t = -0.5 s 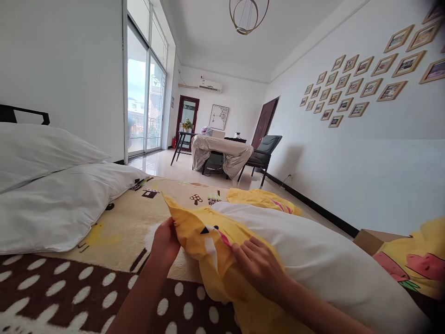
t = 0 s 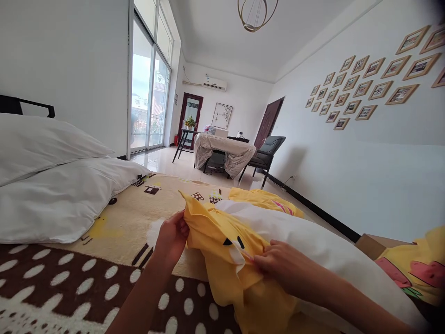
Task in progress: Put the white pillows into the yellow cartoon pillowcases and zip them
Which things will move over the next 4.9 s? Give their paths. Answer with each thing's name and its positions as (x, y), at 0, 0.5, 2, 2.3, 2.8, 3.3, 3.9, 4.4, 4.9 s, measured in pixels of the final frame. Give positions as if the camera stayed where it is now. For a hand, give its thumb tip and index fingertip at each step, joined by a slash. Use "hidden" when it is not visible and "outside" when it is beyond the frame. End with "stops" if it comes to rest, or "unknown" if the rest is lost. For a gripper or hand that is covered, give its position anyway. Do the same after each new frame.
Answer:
yellow rabbit-print pillowcase: (235, 264) (237, 271) (234, 275) (226, 272) (219, 261) (233, 278) (233, 279) (234, 278) (237, 268)
left hand: (187, 210)/(181, 219) (220, 224)/(217, 232) (215, 229)/(205, 236) (191, 213)/(182, 222) (200, 230)/(191, 233) (215, 225)/(211, 234) (213, 227)/(215, 239) (218, 226)/(213, 242) (189, 218)/(186, 222)

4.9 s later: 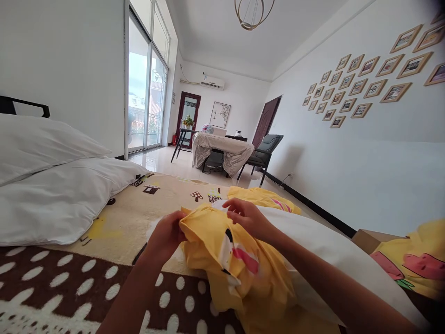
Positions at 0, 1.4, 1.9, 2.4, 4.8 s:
yellow rabbit-print pillowcase: (236, 264) (211, 261) (223, 257) hidden (233, 256)
left hand: (188, 217)/(185, 221) (138, 215)/(139, 216) unknown
right hand: (226, 215)/(223, 212) (249, 251)/(245, 257) (255, 224)/(260, 228) (261, 206)/(261, 202) (241, 240)/(242, 244)

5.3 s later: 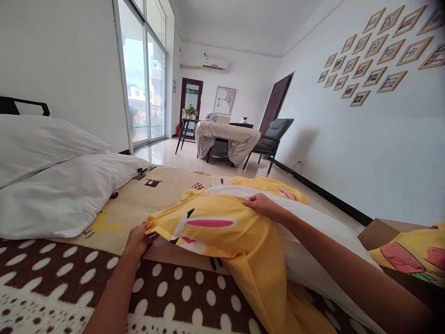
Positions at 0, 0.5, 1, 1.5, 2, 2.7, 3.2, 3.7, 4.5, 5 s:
yellow rabbit-print pillowcase: (229, 239) (224, 233) (224, 255) (161, 263) (150, 249) (130, 220) (147, 234) (169, 234) (164, 223) (181, 226)
white pillow: (313, 255) (313, 255) (386, 291) outside hidden hidden hidden (338, 246) hidden hidden
left hand: (151, 223)/(154, 221) (160, 219)/(158, 221) (168, 230)/(159, 234) (152, 200)/(165, 203) unknown
right hand: (242, 204)/(250, 209) (216, 193)/(217, 195) (230, 206)/(231, 213) outside (233, 260)/(223, 212) (217, 289)/(211, 255) (208, 241)/(208, 231) (214, 217)/(210, 220) (220, 260)/(223, 251) (235, 223)/(232, 226)

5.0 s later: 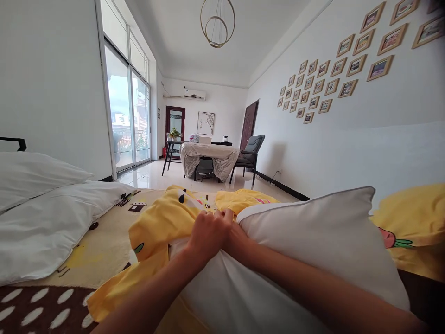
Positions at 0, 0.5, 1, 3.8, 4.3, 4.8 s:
yellow rabbit-print pillowcase: (159, 239) (162, 242) (163, 240) (163, 231) (173, 228) (165, 235)
white pillow: (306, 255) (289, 265) (290, 235) (266, 218) (269, 222) (259, 218)
left hand: (220, 219)/(224, 218) (222, 236)/(229, 235) (217, 259)/(227, 249) unknown
right hand: (209, 233)/(208, 235) (227, 209)/(227, 212) (180, 201)/(184, 202) (195, 210)/(197, 218) (173, 198)/(170, 187) (162, 211)/(170, 211)

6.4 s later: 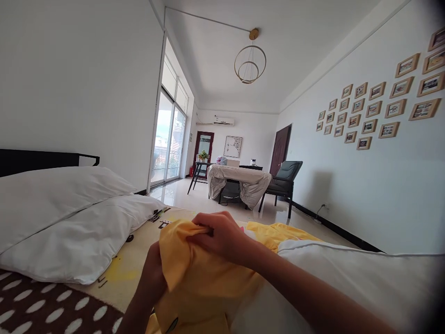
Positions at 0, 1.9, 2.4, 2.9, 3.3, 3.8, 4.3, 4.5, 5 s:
yellow rabbit-print pillowcase: (198, 276) (189, 272) (195, 276) (212, 260) (205, 261) (204, 263) (216, 262) (220, 258) (223, 258)
white pillow: (334, 286) (340, 287) (333, 286) (332, 284) (329, 285) (325, 285) (314, 288) (305, 291) (314, 295)
right hand: (189, 238)/(200, 240) (210, 282)/(214, 286) (183, 231)/(197, 240) (211, 196)/(221, 207) (209, 193)/(222, 204) (213, 202)/(220, 213) (231, 193)/(237, 205) (239, 188)/(246, 199) (239, 182)/(251, 194)

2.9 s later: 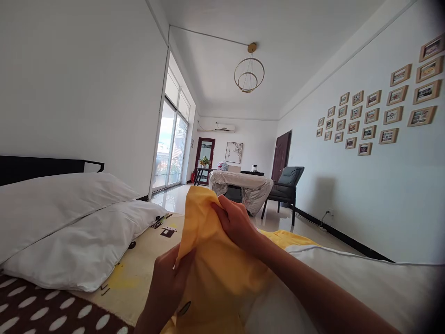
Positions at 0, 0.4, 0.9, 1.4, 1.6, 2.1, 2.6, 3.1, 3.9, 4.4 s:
yellow rabbit-print pillowcase: (217, 264) (210, 265) (209, 267) (221, 267) (225, 263) (228, 263) (236, 258) (222, 242) (251, 269) (279, 284)
white pillow: (334, 288) (330, 288) (326, 288) (316, 291) (307, 294) (317, 299) (320, 308) (307, 305) (341, 327) outside
left hand: (195, 250)/(189, 267) (173, 236)/(186, 235) (188, 254)/(181, 259) (199, 270)/(196, 275) (194, 259)/(198, 266) (191, 251)/(191, 257) (205, 269)/(192, 289) (185, 242)/(178, 258) (204, 268)/(209, 275) (212, 260)/(211, 270)
right hand: (215, 202)/(225, 213) (213, 199)/(226, 210) (217, 208)/(225, 219) (234, 199)/(240, 210) (242, 194)/(249, 205) (242, 189)/(253, 200) (251, 182)/(261, 193) (255, 183)/(267, 193) (280, 186)/(297, 204) (303, 187)/(340, 212)

